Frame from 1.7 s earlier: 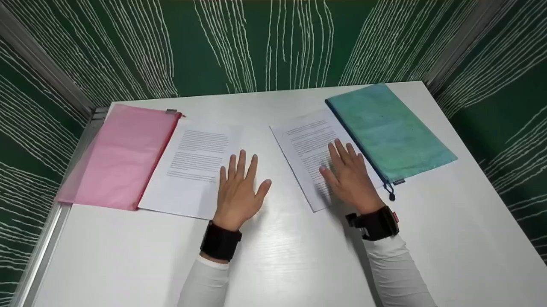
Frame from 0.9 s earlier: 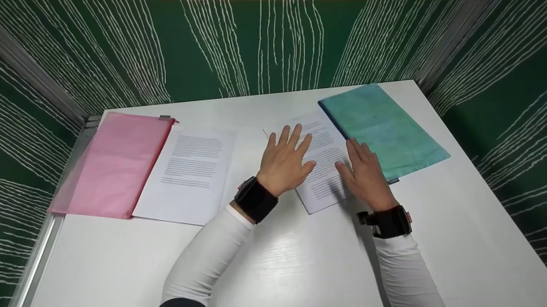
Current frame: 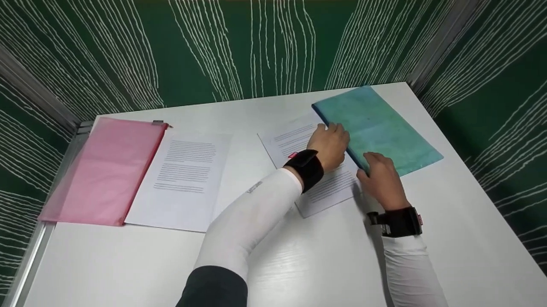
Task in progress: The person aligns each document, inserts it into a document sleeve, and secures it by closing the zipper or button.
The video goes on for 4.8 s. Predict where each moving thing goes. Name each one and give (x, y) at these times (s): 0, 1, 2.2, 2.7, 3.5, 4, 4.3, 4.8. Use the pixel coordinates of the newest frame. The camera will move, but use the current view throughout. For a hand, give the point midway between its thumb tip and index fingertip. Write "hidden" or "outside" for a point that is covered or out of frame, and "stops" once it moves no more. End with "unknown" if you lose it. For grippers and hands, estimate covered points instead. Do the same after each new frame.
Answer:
green mesh zipper pouch: (375, 130) (375, 130) (373, 125) (350, 123) (287, 134) (265, 158) (254, 171) (242, 206)
left hand: (354, 142) (363, 164) (369, 150) (355, 140) (308, 147) (279, 170) (276, 188) (292, 219)
right hand: (374, 160) (381, 176) (390, 161) (380, 154) (354, 162) (337, 176) (335, 176) (330, 173)

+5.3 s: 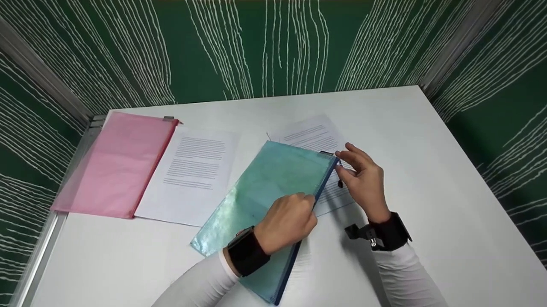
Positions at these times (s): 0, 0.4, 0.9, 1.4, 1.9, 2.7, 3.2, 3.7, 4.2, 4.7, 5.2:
green mesh zipper pouch: (263, 207) (263, 206) (261, 202) (259, 199) (268, 186) (291, 138) (308, 162) (311, 174) (310, 171) (306, 170) (301, 169)
left hand: (317, 212) (320, 214) (317, 215) (314, 218) (322, 209) (354, 178) (351, 203) (323, 235) (310, 197) (300, 192) (295, 190)
right hand: (349, 159) (350, 162) (345, 160) (343, 160) (346, 158) (360, 178) (340, 187) (322, 193) (313, 195) (309, 196) (308, 197)

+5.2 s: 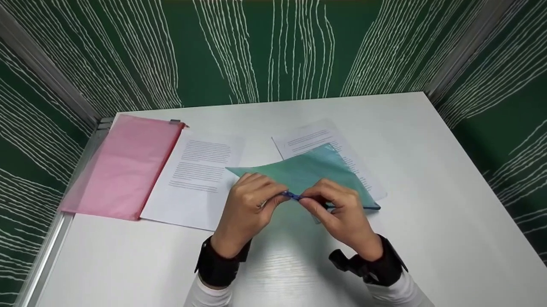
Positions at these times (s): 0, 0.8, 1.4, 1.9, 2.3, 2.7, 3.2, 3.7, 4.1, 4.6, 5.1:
green mesh zipper pouch: (308, 173) (304, 175) (301, 176) (299, 175) (297, 176) (295, 175) (296, 175) (291, 175) (291, 175) (282, 178) (281, 178)
left hand: (301, 194) (295, 194) (291, 191) (286, 189) (286, 189) (282, 186) (280, 185) (273, 182) (273, 181) (257, 175) (256, 174)
right hand: (315, 201) (316, 202) (317, 202) (317, 201) (319, 200) (319, 199) (319, 199) (321, 197) (322, 196) (328, 193) (328, 193)

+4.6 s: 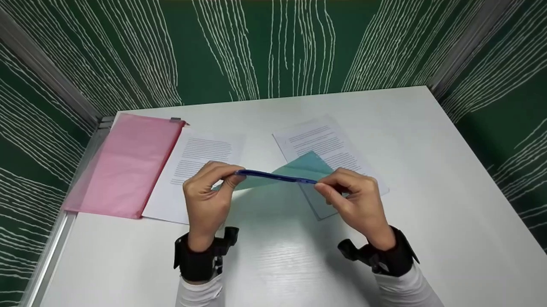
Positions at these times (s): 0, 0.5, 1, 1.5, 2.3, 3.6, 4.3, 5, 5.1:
green mesh zipper pouch: (282, 175) (281, 175) (278, 174) (272, 175) (269, 176) (262, 176) stops
left hand: (256, 173) (256, 171) (247, 166) (243, 164) (234, 160) (217, 157) (211, 157) (207, 156) (205, 157)
right hand: (329, 190) (329, 190) (329, 189) (333, 189) (332, 187) (343, 180) (346, 178) (351, 177) (353, 175)

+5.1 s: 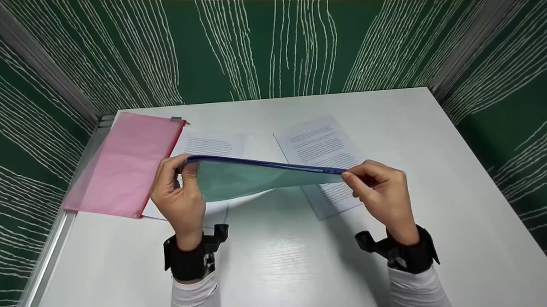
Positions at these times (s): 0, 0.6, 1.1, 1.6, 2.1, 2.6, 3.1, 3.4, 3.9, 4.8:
left hand: (207, 156) (207, 157) (197, 156) (198, 155) (196, 155) (186, 157) (183, 156) (182, 157) (177, 157) (177, 158)
right hand: (355, 176) (357, 177) (364, 175) (366, 175) (366, 175) (370, 174) (374, 173) (375, 174) (377, 173) (381, 173)

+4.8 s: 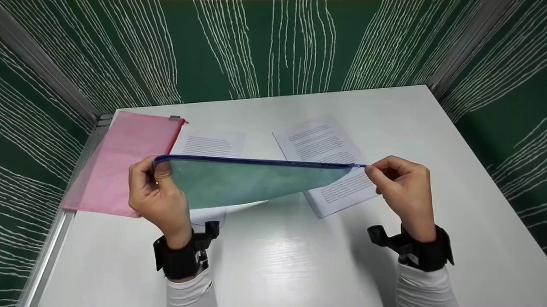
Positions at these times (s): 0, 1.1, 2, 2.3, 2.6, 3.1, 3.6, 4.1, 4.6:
green mesh zipper pouch: (252, 181) (262, 190) (274, 185) (271, 165) (276, 148) (275, 157) (268, 162) (261, 185) (254, 194)
left hand: (175, 156) (225, 158) (207, 146) (194, 145) (229, 150) (230, 147) (229, 145) (227, 157) (219, 167)
right hand: (380, 170) (332, 194) (337, 182) (346, 176) (352, 169) (346, 166) (336, 168) (317, 177) (311, 182)

